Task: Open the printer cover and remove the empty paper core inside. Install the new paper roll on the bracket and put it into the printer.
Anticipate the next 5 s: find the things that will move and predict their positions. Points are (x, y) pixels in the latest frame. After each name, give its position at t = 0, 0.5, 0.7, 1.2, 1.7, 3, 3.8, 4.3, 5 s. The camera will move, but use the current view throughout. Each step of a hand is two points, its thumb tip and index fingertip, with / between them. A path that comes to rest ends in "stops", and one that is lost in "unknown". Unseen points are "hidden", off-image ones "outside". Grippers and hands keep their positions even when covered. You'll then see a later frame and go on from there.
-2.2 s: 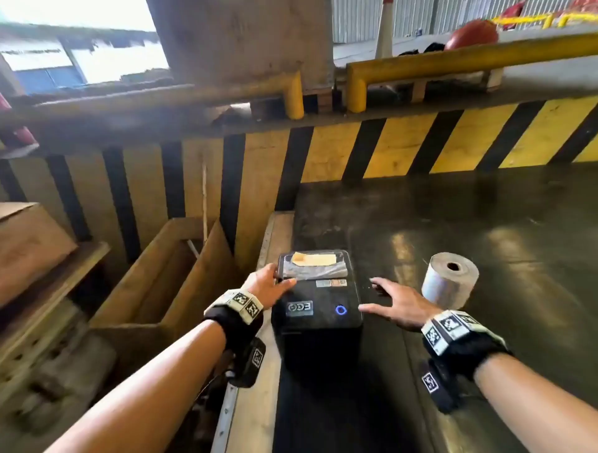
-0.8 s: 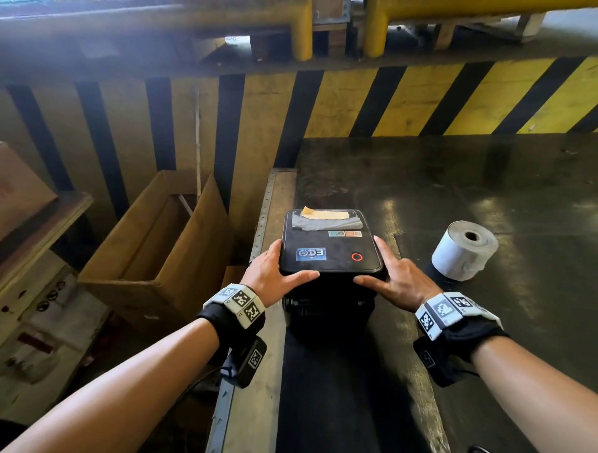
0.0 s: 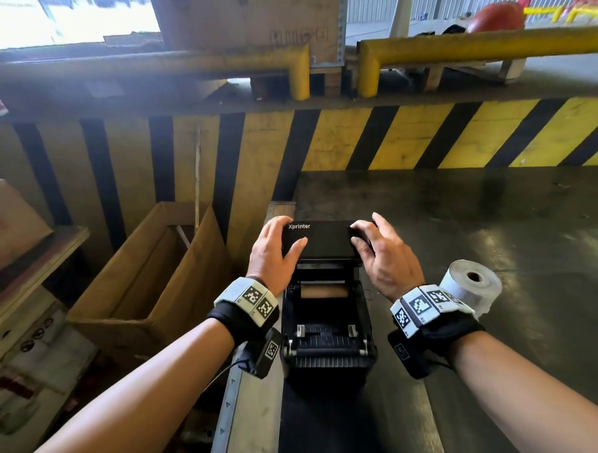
black label printer cover: (323, 243) (322, 220) (324, 217) (322, 223) stops
brown cardboard core: (324, 291) (324, 291) (324, 291) (324, 291) (324, 291) (452, 338) (482, 377) (483, 353) (459, 373)
black roll spindle with flange: hidden hidden hidden hidden (351, 289) (480, 339) (507, 375) (502, 347) (524, 360)
black detachable spindle end plate: hidden hidden hidden hidden (300, 288) (413, 337) (406, 387) hidden hidden
left hand: (304, 240)/(290, 220) (299, 207)/(296, 194) (298, 202)/(297, 192) (288, 255)/(272, 234) (304, 296)/(299, 268) (423, 342)/(415, 327) (410, 403)/(394, 378) (485, 375)/(456, 331) (448, 382)/(433, 360)
right hand: (353, 241)/(353, 229) (345, 207)/(344, 195) (344, 201)/(343, 190) (356, 272)/(368, 260) (337, 301)/(349, 279) (489, 337)/(482, 326) (516, 367)/(508, 363) (499, 336)/(493, 334) (545, 346)/(538, 344)

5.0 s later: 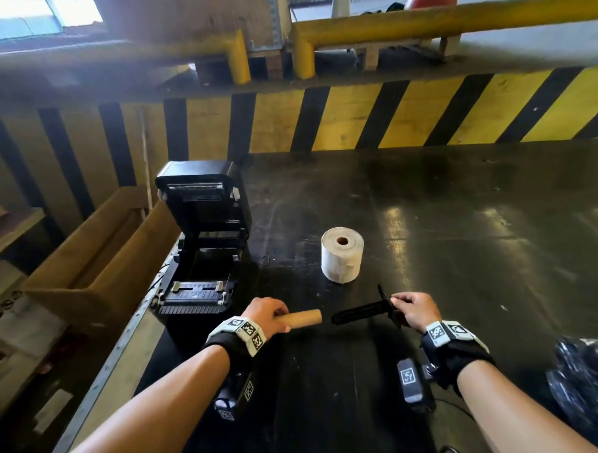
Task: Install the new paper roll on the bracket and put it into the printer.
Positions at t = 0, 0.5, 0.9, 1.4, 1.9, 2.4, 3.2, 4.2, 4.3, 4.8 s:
brown cardboard core: (298, 319) (300, 337) stops
black roll spindle with flange: (368, 311) (359, 328) stops
white paper roll: (342, 254) (342, 254) (340, 255) (339, 259) (351, 255) (353, 252) (347, 264) (332, 278) (330, 279) (327, 281)
small white sealing sticker: hidden hidden hidden hidden (357, 261) (365, 253) (361, 264) (362, 260) (374, 250) (381, 286)
left hand: (289, 327)/(287, 311) (296, 329)/(290, 313) (314, 260)/(309, 242) (320, 266)/(329, 248) (333, 244)/(329, 238) (347, 238)/(336, 224) (349, 247)/(335, 236) (334, 259)/(318, 247) (332, 261)/(317, 247) (327, 262)/(319, 252)
right hand: (392, 300)/(391, 300) (386, 293)/(387, 292) (329, 246)/(340, 228) (331, 260)/(342, 234) (361, 237)/(368, 242) (375, 238)/(361, 250) (365, 254)/(368, 256) (365, 255)/(364, 248) (379, 245)/(380, 239) (383, 284)/(382, 282)

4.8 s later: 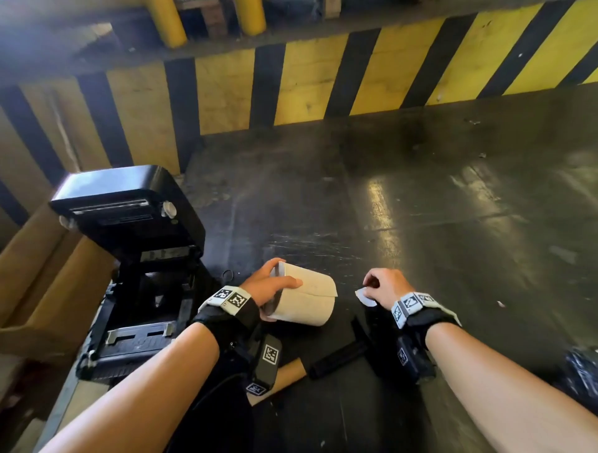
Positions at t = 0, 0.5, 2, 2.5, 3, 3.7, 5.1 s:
black roll spindle with flange: (344, 355) (345, 357) (353, 202) (333, 238) (296, 294) (255, 358) (268, 344)
white paper roll: (303, 295) (310, 301) (245, 215) (282, 232) (280, 273) (310, 335) (313, 329)
left hand: (298, 280)/(288, 265) (309, 292)/(297, 265) (210, 215)/(221, 176) (250, 235)/(259, 187) (251, 280)/(255, 227) (241, 339)/(230, 317) (232, 396)/(222, 371)
right hand: (367, 291)/(365, 288) (356, 331)/(365, 323) (379, 183)/(390, 173) (338, 219)/(332, 203) (300, 248)/(303, 245) (326, 316)/(318, 319) (326, 313)/(322, 315)

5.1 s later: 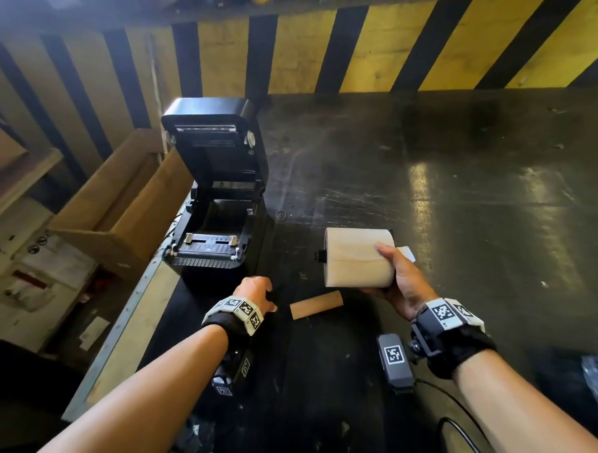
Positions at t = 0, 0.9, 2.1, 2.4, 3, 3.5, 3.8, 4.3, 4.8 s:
black roll spindle with flange: (322, 256) (315, 220) (343, 176) (311, 173) (216, 191) (225, 189) (222, 186) (231, 174) (242, 191)
black detachable spindle end plate: hidden (298, 205) (263, 187) (233, 187) (154, 201) (167, 194) (167, 191) (179, 180) (192, 191)
white paper roll: (359, 258) (355, 225) (301, 191) (270, 189) (186, 196) (197, 193) (196, 191) (207, 180) (217, 195)
left hand: (275, 308)/(268, 289) (300, 213)/(300, 196) (256, 194)/(266, 164) (230, 185)/(247, 165) (158, 196)/(173, 185) (173, 193)/(186, 182) (177, 196)/(186, 180) (185, 186)/(195, 175) (194, 201)/(202, 183)
right hand: (374, 246)/(369, 249) (378, 212)/(364, 216) (312, 179)/(321, 170) (281, 181)/(284, 169) (202, 166)/(213, 175) (225, 178)/(215, 173) (215, 173)/(223, 184) (230, 164)/(232, 173) (245, 195)/(250, 190)

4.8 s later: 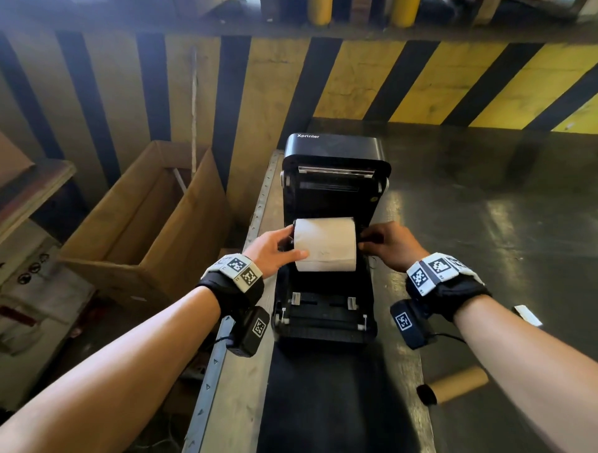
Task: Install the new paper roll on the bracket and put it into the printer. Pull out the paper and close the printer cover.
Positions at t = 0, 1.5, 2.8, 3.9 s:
white paper roll: (325, 245) (326, 257) (325, 259) (325, 262)
left hand: (307, 254)/(307, 230) (310, 263)/(296, 235) (303, 280)/(297, 283) (301, 291)/(297, 292)
right hand: (359, 247)/(358, 238) (348, 263)/(363, 281) (345, 287)/(350, 286) (346, 290)/(349, 290)

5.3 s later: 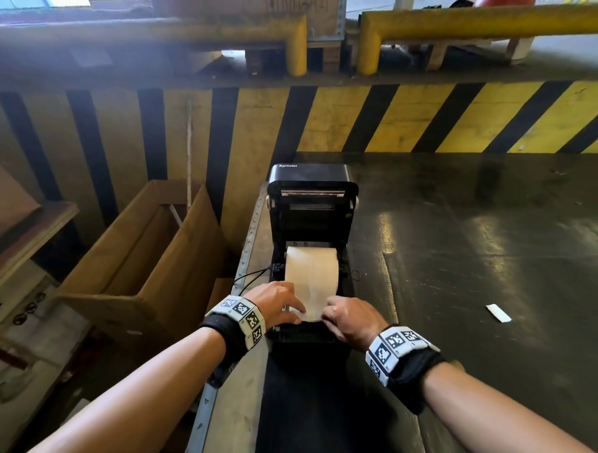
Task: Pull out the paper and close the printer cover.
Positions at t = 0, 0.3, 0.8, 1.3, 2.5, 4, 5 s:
black label printer cover: (312, 202) (312, 202) (312, 202) (312, 202) (314, 198) (313, 274) (312, 277)
white paper roll: (311, 275) (312, 274) (313, 274) (312, 276) (311, 317) stops
left hand: (301, 319)/(305, 309) (304, 319)/(304, 314) (305, 330)/(304, 325) (294, 359)/(296, 354) (285, 162)/(274, 161) (293, 304)/(265, 270) (291, 312)/(272, 279)
right hand: (321, 318)/(330, 320) (326, 318)/(331, 318) (331, 333)/(332, 330) (335, 366)/(338, 364) (346, 173)/(352, 166) (341, 311)/(361, 275) (339, 319)/(361, 280)

